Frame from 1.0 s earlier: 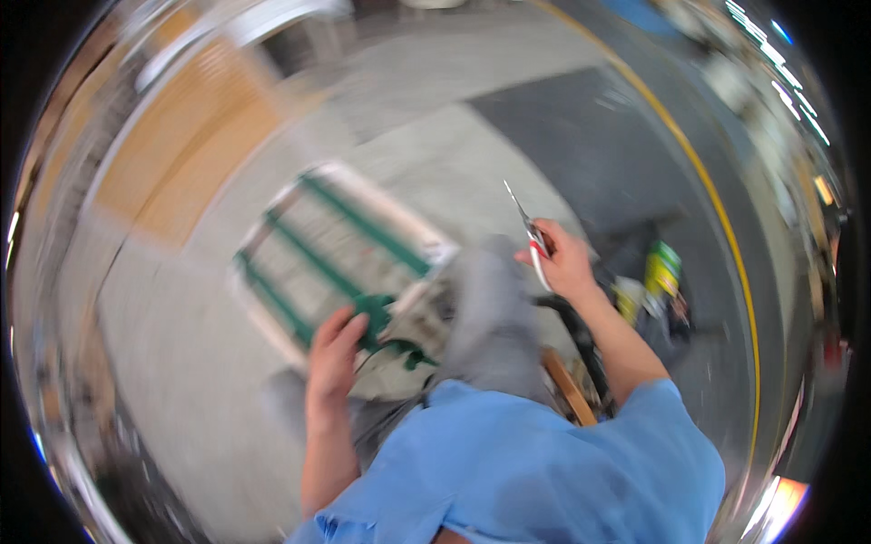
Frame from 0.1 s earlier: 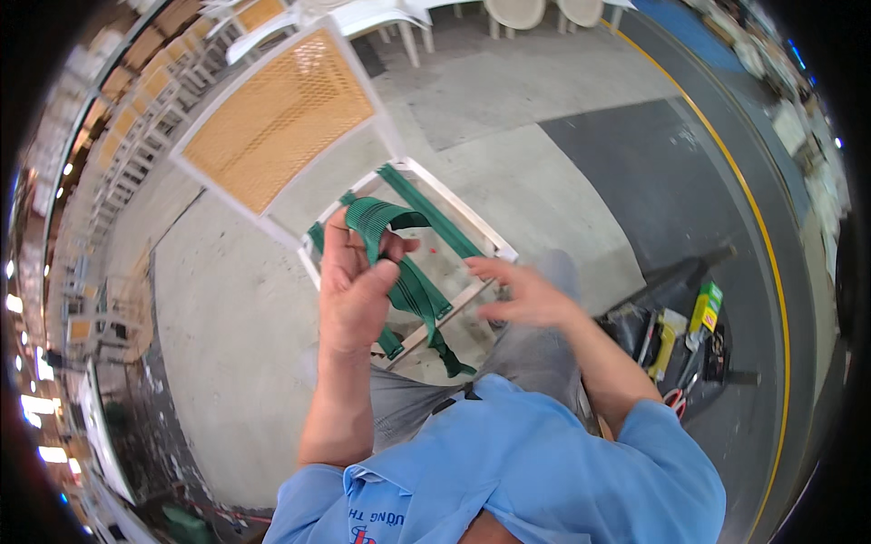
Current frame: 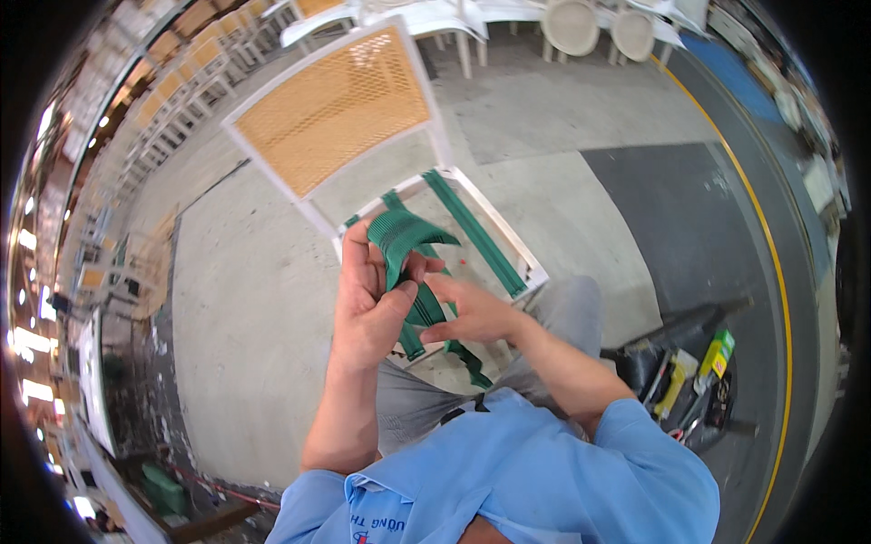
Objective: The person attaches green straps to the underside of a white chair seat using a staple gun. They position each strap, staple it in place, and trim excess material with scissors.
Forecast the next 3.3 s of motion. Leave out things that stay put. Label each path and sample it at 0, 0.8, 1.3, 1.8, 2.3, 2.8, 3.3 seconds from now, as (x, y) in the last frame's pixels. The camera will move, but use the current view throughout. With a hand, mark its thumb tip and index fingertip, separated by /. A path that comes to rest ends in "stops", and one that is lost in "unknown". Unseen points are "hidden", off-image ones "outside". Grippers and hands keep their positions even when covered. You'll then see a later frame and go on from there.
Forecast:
loose green webbing strap: (406, 248) (439, 313) (422, 349) (447, 339) (432, 326) (416, 327) (415, 314)
left hand: (408, 289)/(393, 218) (427, 315)/(441, 312) (399, 327)/(413, 323) (441, 320)/(451, 317) (423, 309)/(425, 309) (403, 312)/(401, 314) (406, 303)/(396, 293)
right hand: (428, 335)/(414, 291) (436, 292)/(437, 302) (451, 317)/(454, 301) (467, 329)/(466, 321) (433, 298)/(433, 295) (420, 307)/(413, 297) (420, 289)/(412, 282)

